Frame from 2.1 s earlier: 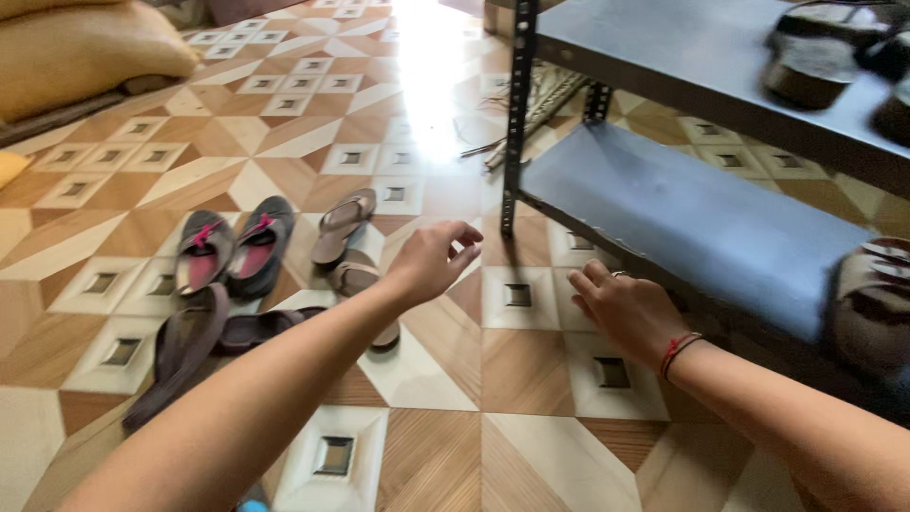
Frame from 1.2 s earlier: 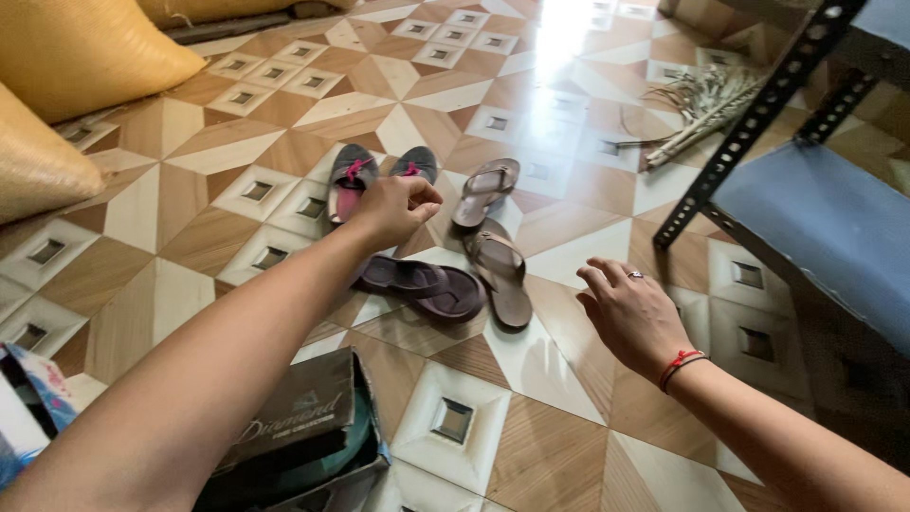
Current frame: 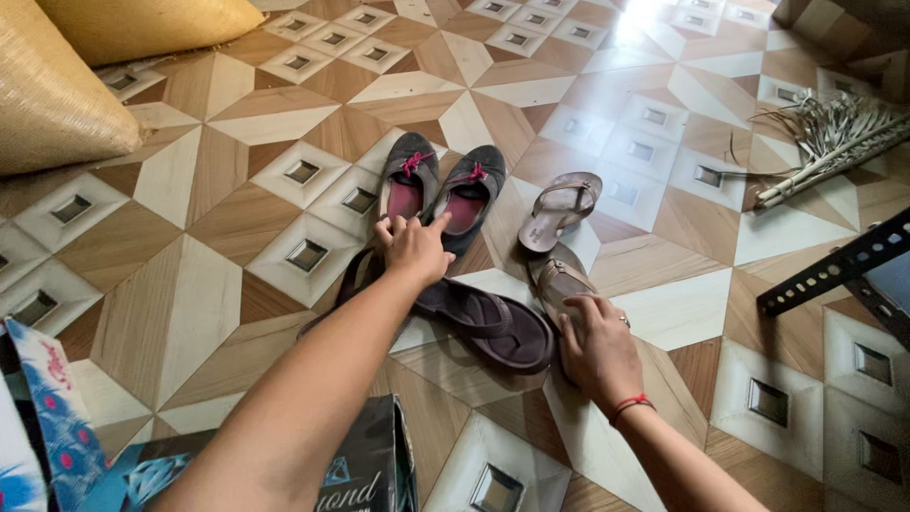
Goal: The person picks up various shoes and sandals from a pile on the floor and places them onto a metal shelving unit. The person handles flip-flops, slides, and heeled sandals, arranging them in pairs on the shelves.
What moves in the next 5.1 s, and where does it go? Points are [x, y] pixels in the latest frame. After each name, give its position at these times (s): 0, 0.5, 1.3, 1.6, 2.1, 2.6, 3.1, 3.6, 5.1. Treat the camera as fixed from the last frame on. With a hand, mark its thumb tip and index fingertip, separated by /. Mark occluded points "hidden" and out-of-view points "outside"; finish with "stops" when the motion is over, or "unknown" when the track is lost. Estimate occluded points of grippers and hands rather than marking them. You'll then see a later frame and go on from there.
grey flat shoe with pink bow: [465, 198] [467, 216] [514, 212] [567, 229] [735, 300] outside outside outside outside
left hand: [452, 259]/[446, 216] [447, 247]/[448, 245] [491, 252]/[473, 231] [528, 272]/[511, 243] [650, 335]/[638, 300] [861, 409]/[852, 373] outside outside outside
right hand: [565, 318]/[569, 302] [606, 336]/[609, 319] [686, 340]/[691, 324] [731, 341]/[736, 324] [855, 385]/[859, 364] outside outside outside outside

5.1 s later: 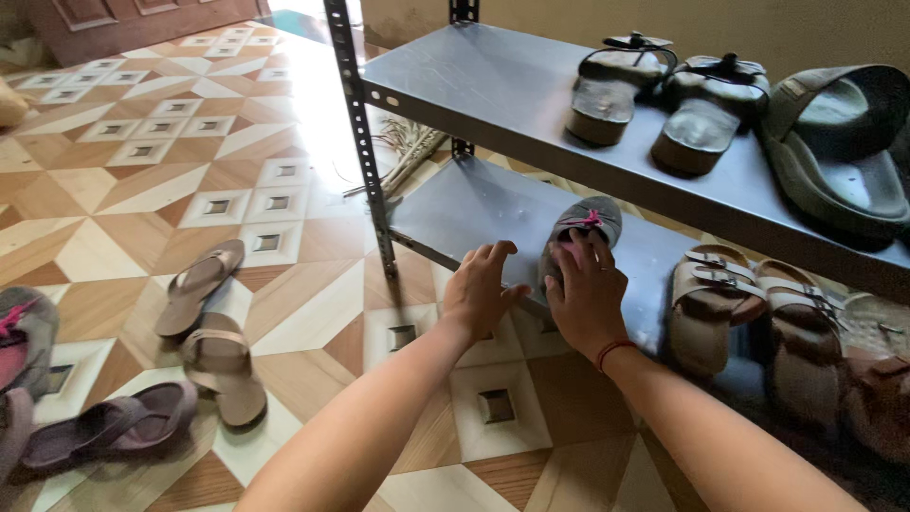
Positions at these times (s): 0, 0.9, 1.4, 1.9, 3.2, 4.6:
grey flat shoe with pink bow: [18, 346] [18, 346] [18, 346] [18, 346] [15, 332] [107, 290]
left hand: [527, 290]/[511, 249] [359, 300]/[340, 260] [202, 314]/[174, 276] [65, 337]/[47, 322] [62, 372]/[14, 378] [99, 370]/[64, 355]
right hand: [550, 281]/[558, 251] [423, 275]/[426, 248] [286, 315]/[285, 287] [173, 338]/[171, 311] [84, 352]/[62, 322] [133, 327]/[98, 287]

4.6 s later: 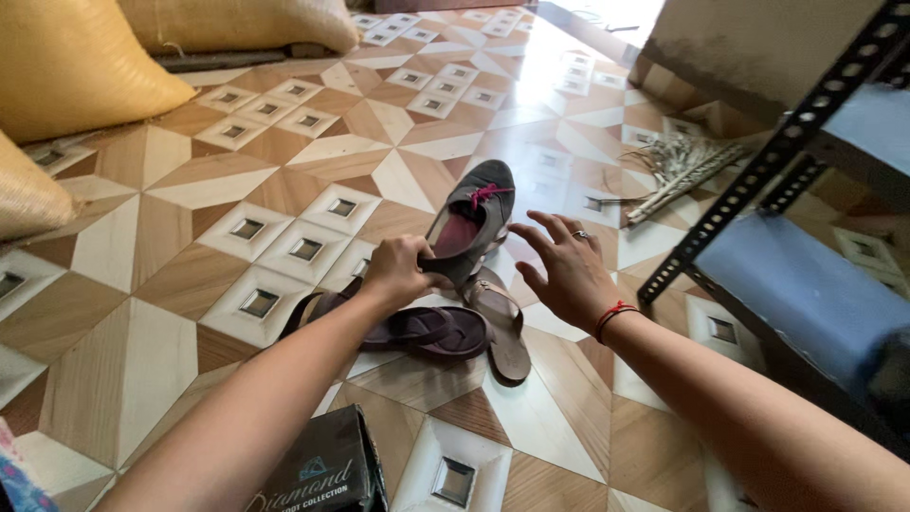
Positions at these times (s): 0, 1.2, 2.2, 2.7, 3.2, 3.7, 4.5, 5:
grey flat shoe with pink bow: [469, 223] [806, 340] outside outside outside outside outside outside
left hand: [451, 285]/[428, 263] [716, 399]/[696, 363] outside outside outside outside [887, 406]/[886, 373] [795, 385]/[790, 348]
right hand: [520, 267]/[512, 227] [810, 384]/[802, 342] outside outside outside outside outside outside

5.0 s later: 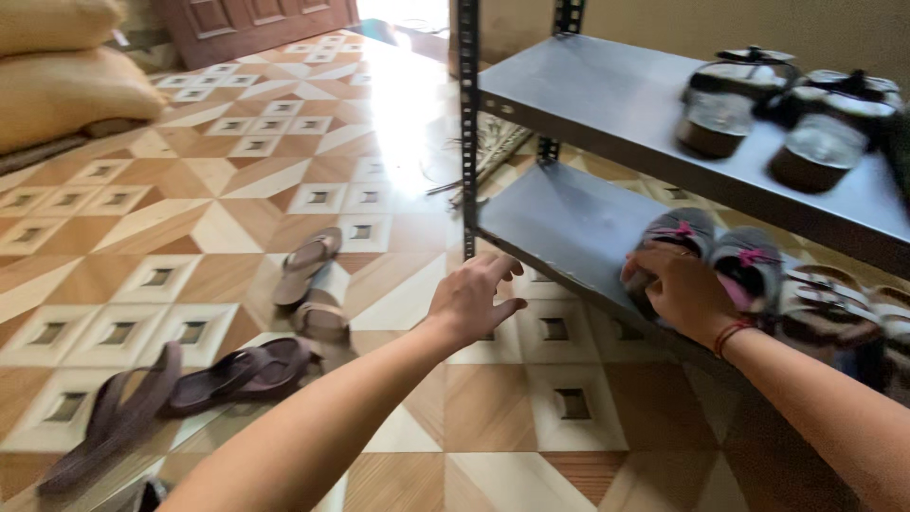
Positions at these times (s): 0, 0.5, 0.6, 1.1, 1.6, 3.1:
left hand: [523, 303]/[514, 273] [393, 303]/[373, 276] [361, 299]/[339, 273] [212, 302]/[185, 286] [23, 393]/outside outside
right hand: [655, 286]/[632, 278] [560, 301]/[530, 293] [528, 305]/[502, 297] [368, 317]/[349, 288] [219, 349]/[191, 325] outside

